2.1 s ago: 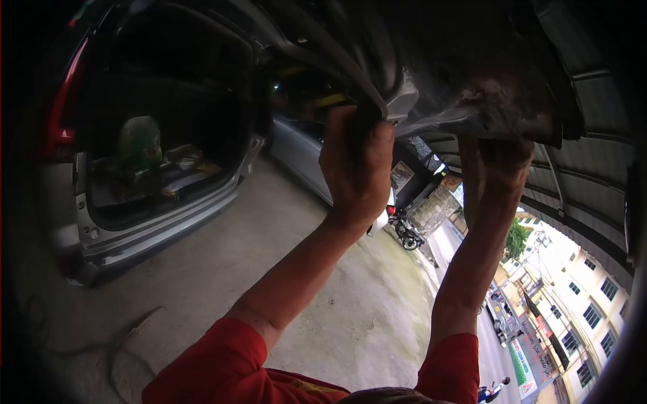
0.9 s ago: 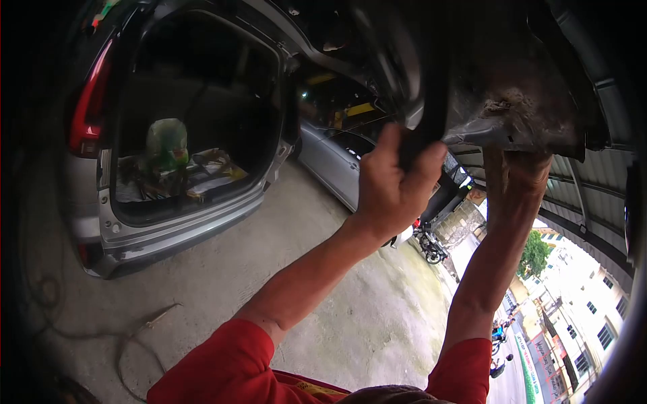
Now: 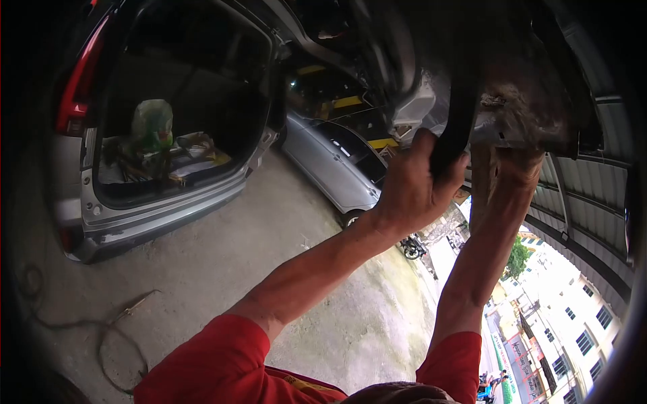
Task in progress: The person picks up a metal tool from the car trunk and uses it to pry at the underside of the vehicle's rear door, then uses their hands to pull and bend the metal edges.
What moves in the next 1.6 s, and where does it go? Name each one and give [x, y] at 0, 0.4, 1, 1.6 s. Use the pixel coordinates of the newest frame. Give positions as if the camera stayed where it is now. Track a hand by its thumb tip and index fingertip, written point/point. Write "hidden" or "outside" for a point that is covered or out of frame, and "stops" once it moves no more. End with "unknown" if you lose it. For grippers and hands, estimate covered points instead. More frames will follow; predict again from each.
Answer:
flat dark metal bar tool: [462, 93] [457, 90] [450, 84] [447, 78]
left hand: [462, 165]/[445, 155] [455, 161]/[437, 149] [452, 157]/[428, 150] [455, 142]/[431, 131]
right hand: [510, 117]/[503, 103] [494, 110]/[496, 91] [490, 102]/[489, 85] [496, 113]/[493, 96]

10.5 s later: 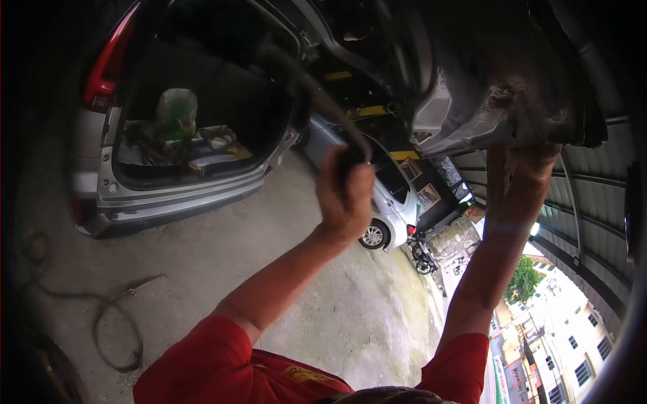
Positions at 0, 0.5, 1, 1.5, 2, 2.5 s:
flat dark metal bar tool: [319, 98] [179, 327] [135, 380] [134, 340] [109, 277] [113, 306]
small dark metal dolly block: hidden hidden [537, 166] [514, 176] [529, 157] [547, 175]
left hand: [361, 163]/[360, 164] [179, 338]/[169, 338] [136, 390]/[139, 392] [142, 345]/[136, 346] [531, 167]/[519, 152] [176, 324]/[174, 315]

